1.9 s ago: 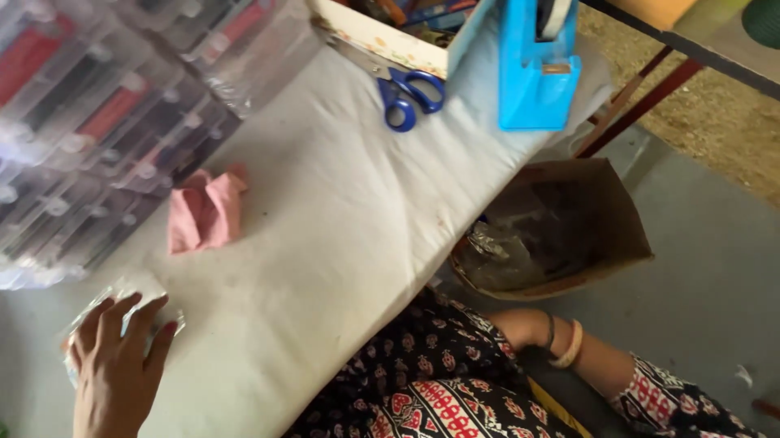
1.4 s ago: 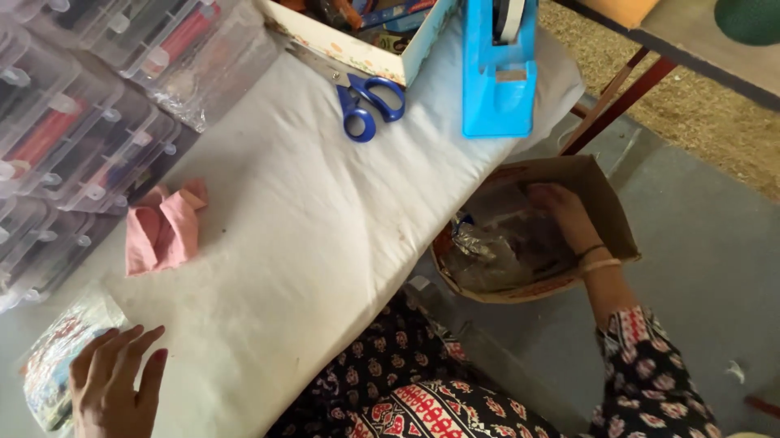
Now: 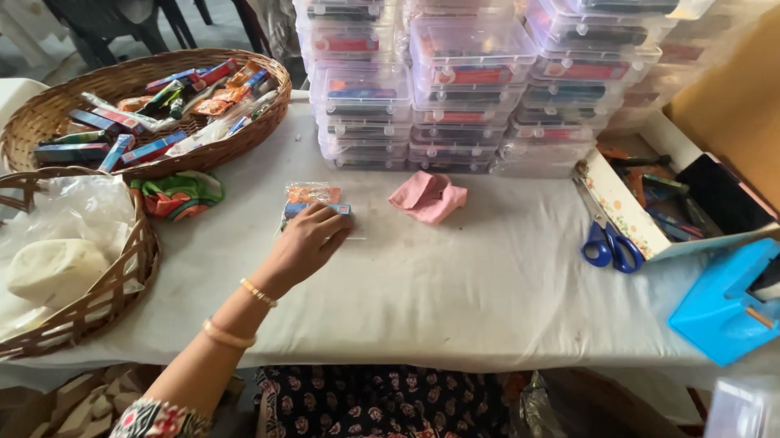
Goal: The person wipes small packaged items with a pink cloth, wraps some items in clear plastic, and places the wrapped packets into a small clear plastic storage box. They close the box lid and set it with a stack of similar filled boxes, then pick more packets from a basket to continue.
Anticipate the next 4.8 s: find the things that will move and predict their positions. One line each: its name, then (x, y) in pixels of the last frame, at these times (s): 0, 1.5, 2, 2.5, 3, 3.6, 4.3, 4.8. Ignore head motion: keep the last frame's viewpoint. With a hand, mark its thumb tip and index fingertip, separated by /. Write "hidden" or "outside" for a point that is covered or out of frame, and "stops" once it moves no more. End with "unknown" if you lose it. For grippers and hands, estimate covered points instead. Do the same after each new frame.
pink cloth: (428, 196) (428, 196) (428, 196) (428, 196) (428, 196) (428, 196) (488, 145) (400, 143)
clear plastic hinged box: (743, 409) (381, 176) (348, 175) (349, 182) (360, 183) (394, 193) (409, 195) (410, 222)
left hand: (348, 231)/(347, 225) (347, 177)/(371, 171) (331, 184)/(343, 177) (335, 188)/(351, 168) (341, 188)/(350, 180) (362, 186)/(376, 178) (385, 186)/(383, 166) (392, 198)/(390, 173)
right hand: (708, 422)/(712, 387) (430, 195)/(432, 180) (611, 264)/(603, 261) outside (752, 435)/(752, 434) (464, 203)/(460, 183) (469, 149)/(469, 150) (394, 189)/(394, 150)

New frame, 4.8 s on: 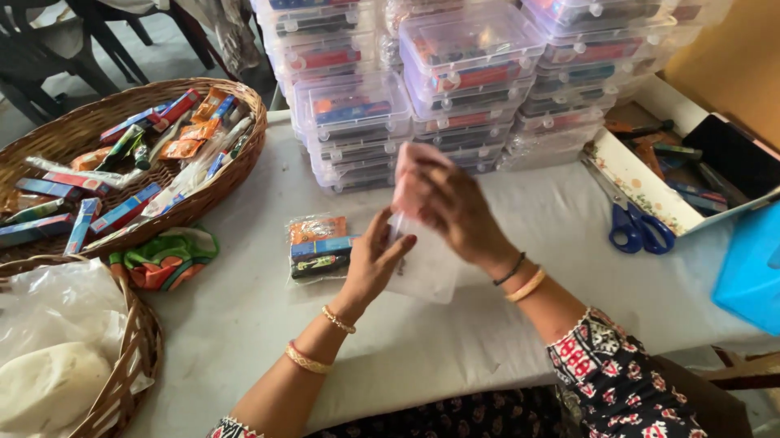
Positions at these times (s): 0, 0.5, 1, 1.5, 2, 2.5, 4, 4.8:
pink cloth: (414, 180) (420, 208) (401, 212) (461, 205) (465, 200) (456, 212) (449, 213) (446, 214)
clear plastic hinged box: (425, 253) (406, 203) (399, 211) (411, 211) (447, 246) (437, 265) stops
pair of filled clear boxes: (356, 118) (356, 118) (356, 118) (356, 118) (356, 118) (356, 118) (340, 129) (335, 128)
left hand: (408, 237)/(399, 206) (393, 224)/(375, 189) (421, 244)/(363, 188) (433, 260)/(381, 188) (441, 283)/(443, 244) (337, 169)/(277, 120) (347, 179)/(330, 125) (333, 183)/(312, 121)
right hand: (413, 232)/(407, 188) (454, 208)/(438, 191) (426, 245)/(416, 215) (478, 181)/(451, 211) (458, 203)/(456, 186) (457, 187)/(474, 221) (443, 201)/(456, 210) (440, 203)/(454, 210)

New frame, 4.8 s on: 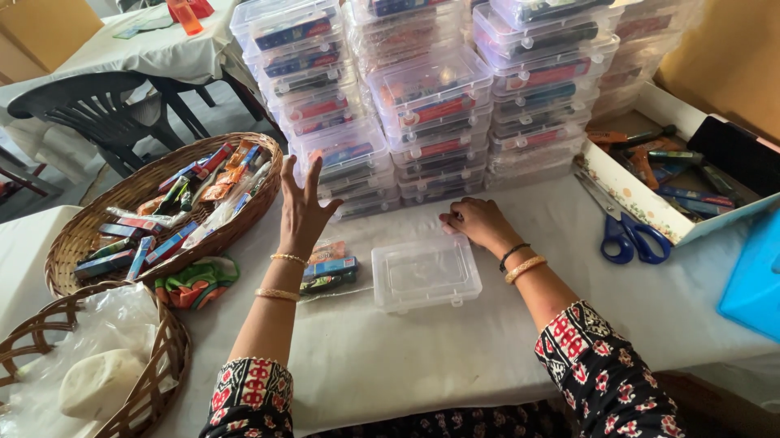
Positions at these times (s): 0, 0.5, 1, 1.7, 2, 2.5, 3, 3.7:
pair of filled clear boxes: (341, 158) (340, 160) (343, 168) (340, 165) (314, 149) (412, 53) (427, 44) (429, 57)
left hand: (341, 206)/(315, 155) (337, 206)/(311, 163) (338, 212)/(315, 161) (335, 218)/(329, 167) (321, 208)/(300, 158) (402, 125)/(399, 41) (431, 117)/(421, 25) (357, 219)/(351, 177)

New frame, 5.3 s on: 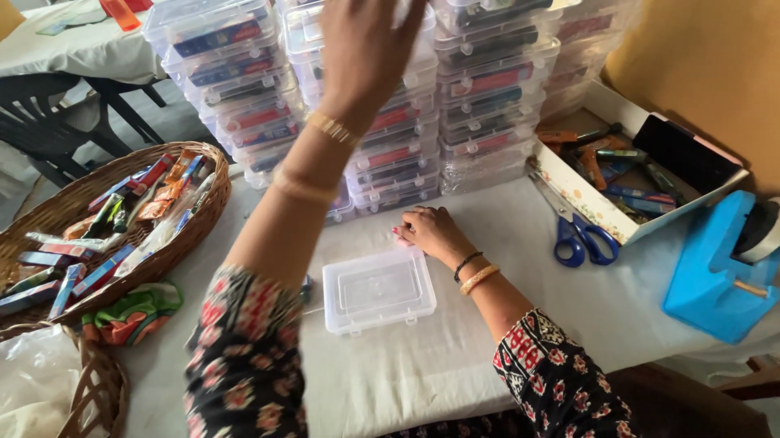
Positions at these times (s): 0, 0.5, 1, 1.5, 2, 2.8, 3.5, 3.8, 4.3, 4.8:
pink cloth: (402, 236) (404, 238) (405, 239) (403, 236) (403, 237) (407, 233) (390, 223) (391, 217) (401, 230) (400, 236)
clear plastic hinged box: (378, 291) (378, 291) (378, 291) (378, 291) (378, 291) (378, 291) (367, 277) (373, 264) (371, 254) (372, 233)
filled clear plastic box: (340, 209) (313, 204) (301, 202) (179, 117) (352, 15) (357, 15) hidden hidden hidden hidden
left hand: outside/(408, 2) (305, 223)/(286, 187) (298, 220)/(289, 200) (167, 164)/(135, 143) (340, 13)/outside (366, 194)/(354, 179) (370, 261)/(351, 241) (372, 254)/(343, 240) (358, 240)/(334, 234) (380, 249)/(355, 217)
right hand: (395, 230)/(410, 230) (393, 232)/(411, 231) (395, 231)/(414, 230) (399, 229)/(411, 227) (398, 230)/(412, 228) (400, 222)/(418, 231) (361, 257)/(358, 241) (384, 228)/(378, 217) (401, 213)/(400, 191) (419, 196)/(400, 203)

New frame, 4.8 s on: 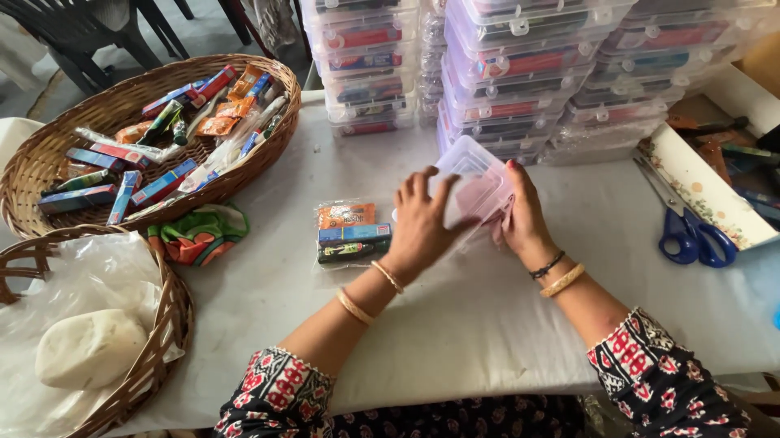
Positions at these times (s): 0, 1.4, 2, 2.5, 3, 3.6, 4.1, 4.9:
pink cloth: (480, 201) (518, 187) (473, 204) (448, 211) (468, 201) (457, 226) (467, 249) (600, 213)
clear plastic hinged box: (466, 192) (479, 186) (454, 257) (459, 257) (449, 215) (442, 212) (436, 202) (447, 208)
left hand: (470, 211)/(451, 171) (436, 227)/(438, 159) (419, 189)/(442, 198) (411, 182)/(437, 198) (386, 165)/(414, 178) (380, 170)/(402, 184) (372, 163)/(394, 184) (381, 156)/(399, 173)
right hand: (516, 161)/(484, 166) (556, 148)/(542, 147) (461, 216)/(449, 190) (445, 223)/(430, 183) (470, 200)/(468, 179) (460, 226)/(454, 218) (458, 260)/(461, 259) (552, 165)/(560, 158)

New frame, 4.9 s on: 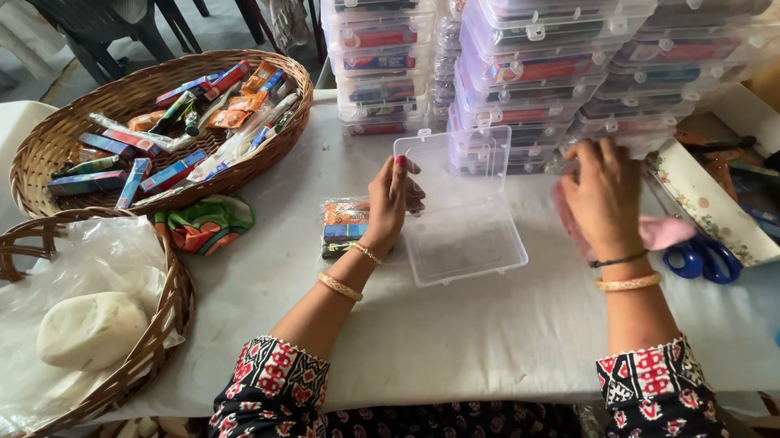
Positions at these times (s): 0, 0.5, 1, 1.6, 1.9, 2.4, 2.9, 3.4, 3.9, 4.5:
clear plastic hinged box: (459, 209) (459, 211) (463, 206) (447, 202) (439, 200) stops
plastic-wrapped toiletry packet: (346, 227) (346, 227) (363, 233) (348, 199) (406, 214) (445, 221) (444, 220) (439, 225) stops
left hand: (397, 155)/(413, 173) (377, 148)/(392, 166) (389, 200)/(383, 197) (345, 147)/(346, 150) (413, 176)/(413, 165) (455, 175)/(449, 166) (448, 212)/(443, 197) (423, 253)/(433, 213) (431, 245)/(415, 210) (420, 248)/(409, 217)
right hand: (567, 171)/(574, 164) (492, 204)/(488, 183) (501, 199)/(495, 180) (489, 198)/(488, 180) (477, 195)/(476, 175) (472, 199)/(476, 169) (473, 192)/(474, 170) (457, 210)/(454, 187) (459, 216)/(450, 204) (470, 242)/(460, 211)

